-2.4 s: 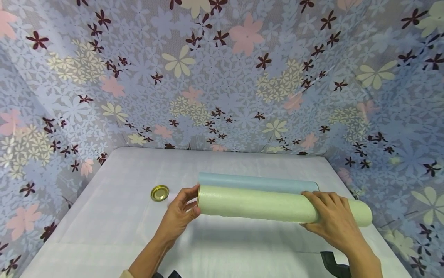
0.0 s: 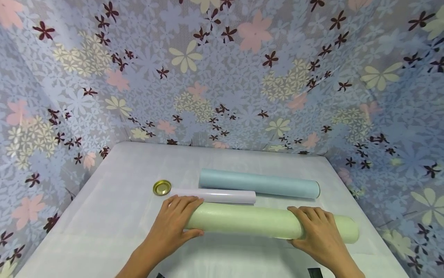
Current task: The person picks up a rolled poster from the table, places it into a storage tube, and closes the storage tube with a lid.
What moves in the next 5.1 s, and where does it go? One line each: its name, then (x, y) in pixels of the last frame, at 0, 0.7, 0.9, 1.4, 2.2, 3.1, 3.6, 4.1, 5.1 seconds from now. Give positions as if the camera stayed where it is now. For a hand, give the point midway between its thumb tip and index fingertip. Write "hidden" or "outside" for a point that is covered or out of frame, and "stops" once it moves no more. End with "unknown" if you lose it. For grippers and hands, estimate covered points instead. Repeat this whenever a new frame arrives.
light green storage tube: (267, 222) (256, 245) (253, 248) stops
left hand: (209, 216) (197, 239) (195, 243) (195, 245) (195, 243) (196, 208) (205, 193) (205, 190) (205, 195)
right hand: (294, 224) (280, 245) (278, 248) (276, 250) (274, 251) (286, 212) (289, 188) (284, 180) (285, 184)

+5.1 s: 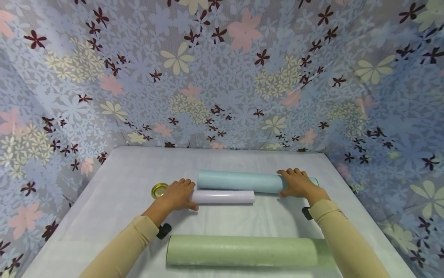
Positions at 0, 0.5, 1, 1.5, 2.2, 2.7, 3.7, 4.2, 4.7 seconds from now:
light blue storage tube: (258, 182) (258, 183) (258, 182) (258, 182) (258, 182) (259, 182) (266, 175) (271, 173) (278, 171)
white rolled poster: (212, 197) (212, 197) (212, 197) (212, 197) (211, 198) (210, 196) (202, 188) (196, 184) (188, 181)
left hand: (203, 196) (203, 200) (206, 200) (205, 199) (204, 198) (203, 196) (196, 187) (190, 184) (182, 180)
right hand: (283, 182) (281, 184) (279, 184) (279, 185) (279, 185) (280, 184) (288, 176) (294, 174) (301, 172)

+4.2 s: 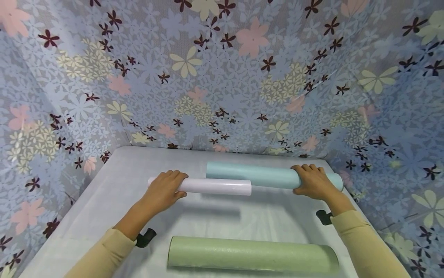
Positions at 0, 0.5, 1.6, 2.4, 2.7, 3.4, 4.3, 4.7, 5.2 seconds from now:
light blue storage tube: (274, 177) (281, 175) (295, 173) (301, 170) (303, 171) (303, 171) (298, 171) (295, 171) (290, 170)
white rolled poster: (200, 185) (192, 182) (174, 173) (165, 167) (162, 167) (163, 165) (171, 165) (177, 165) (185, 165)
left hand: (194, 186) (186, 181) (167, 174) (157, 169) (155, 168) (157, 166) (163, 166) (168, 166) (176, 166)
right hand: (297, 179) (304, 177) (318, 175) (324, 174) (326, 174) (328, 174) (323, 174) (319, 173) (315, 173)

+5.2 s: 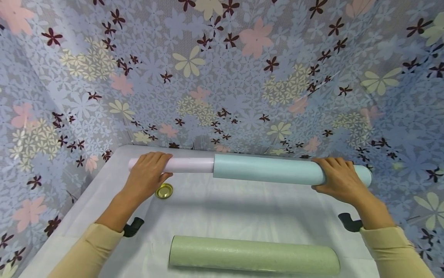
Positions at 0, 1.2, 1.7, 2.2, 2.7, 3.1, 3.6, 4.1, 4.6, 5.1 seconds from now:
light blue storage tube: (292, 171) (285, 170) (283, 170) (283, 170) (284, 170) (286, 171) stops
white rolled poster: (187, 164) (200, 167) stops
left hand: (178, 165) (199, 167) (205, 168) (208, 168) (208, 167) (203, 167) (187, 165) (176, 164) stops

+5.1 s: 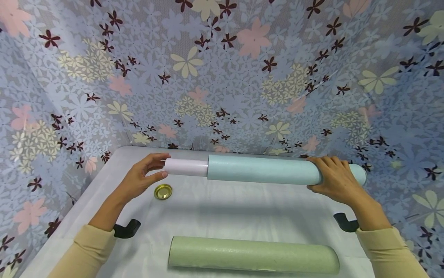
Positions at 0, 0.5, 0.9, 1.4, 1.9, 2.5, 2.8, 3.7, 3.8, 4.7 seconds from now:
left hand: (174, 164) (176, 164) (184, 164) (193, 165) (203, 166) (212, 166) (213, 166) (206, 165) (203, 164) (181, 176)

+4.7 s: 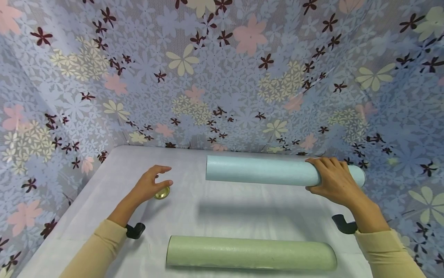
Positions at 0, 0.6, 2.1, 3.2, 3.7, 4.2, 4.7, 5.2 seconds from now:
gold metal lid: (162, 192) (162, 192) (161, 189) (161, 190) (160, 187) (157, 177) (157, 172) (159, 166)
left hand: (178, 175) (173, 180) (173, 188) (171, 189) (170, 186) (167, 177) (168, 170) (171, 165)

